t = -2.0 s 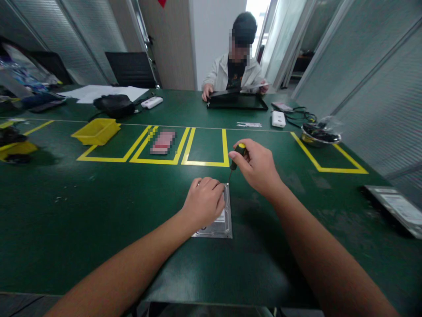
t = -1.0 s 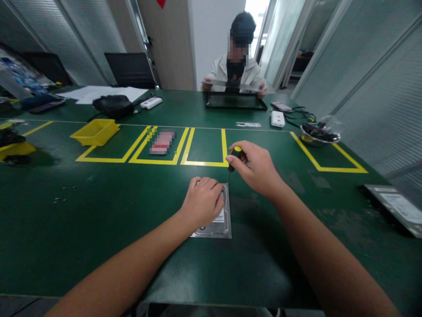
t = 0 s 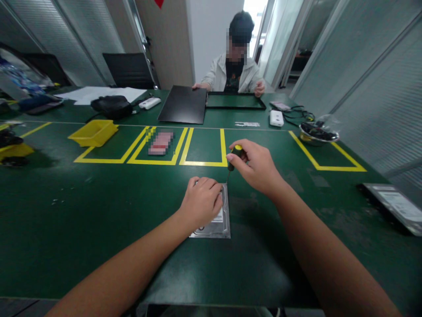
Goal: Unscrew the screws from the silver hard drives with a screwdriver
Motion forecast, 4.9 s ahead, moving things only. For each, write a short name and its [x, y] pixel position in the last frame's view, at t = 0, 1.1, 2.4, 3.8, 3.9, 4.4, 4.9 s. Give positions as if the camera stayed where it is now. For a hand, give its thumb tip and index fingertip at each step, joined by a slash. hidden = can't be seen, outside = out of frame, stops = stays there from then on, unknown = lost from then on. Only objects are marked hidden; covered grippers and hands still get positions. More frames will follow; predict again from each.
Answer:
right hand: [228, 156]/[230, 151] [228, 158]/[229, 153] [235, 159]/[228, 147] [228, 158]/[229, 150] [229, 156]/[228, 150] [237, 151]/[228, 145] [236, 151]/[231, 148]

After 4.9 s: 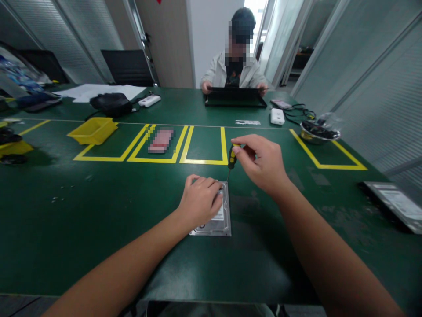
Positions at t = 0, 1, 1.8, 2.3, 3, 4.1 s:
right hand: [237, 148]/[232, 145] [239, 149]/[235, 145] [242, 151]/[230, 146] [241, 151]/[233, 146] [231, 153]/[232, 150] [248, 153]/[234, 150]

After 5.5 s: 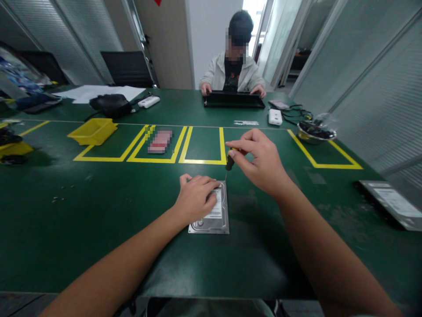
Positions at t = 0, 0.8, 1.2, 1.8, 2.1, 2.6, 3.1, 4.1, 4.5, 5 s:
right hand: [232, 151]/[226, 145] [233, 150]/[231, 149] [243, 152]/[230, 149] [239, 153]/[228, 147] [239, 152]/[229, 149] [240, 154]/[225, 149] [235, 153]/[227, 149] [229, 154]/[231, 149] [236, 153]/[229, 147] [235, 153]/[232, 146]

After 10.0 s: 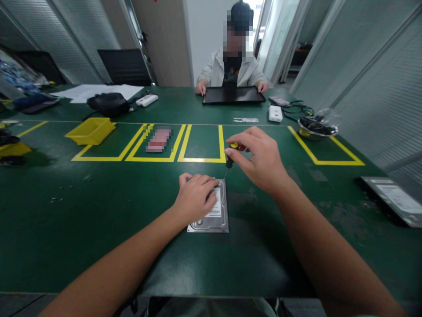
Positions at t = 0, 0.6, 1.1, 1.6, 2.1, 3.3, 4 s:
black and yellow screwdriver: [230, 159] [229, 158] [229, 157] [229, 158] [230, 159] [257, 159] [244, 187]
right hand: [228, 150]/[227, 144] [239, 149]/[225, 144] [242, 151]/[227, 145] [237, 151]/[224, 142] [231, 150]/[226, 141] [243, 165]/[256, 157] [243, 198]/[243, 200]

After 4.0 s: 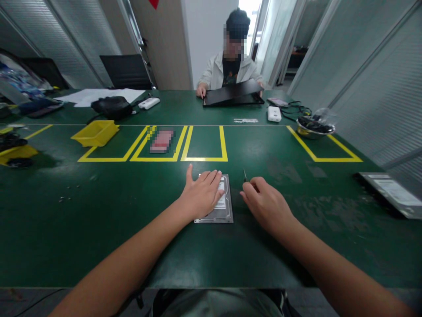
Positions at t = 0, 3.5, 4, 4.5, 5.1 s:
right hand: [246, 192]/[247, 194] [239, 198]/[236, 190] stops

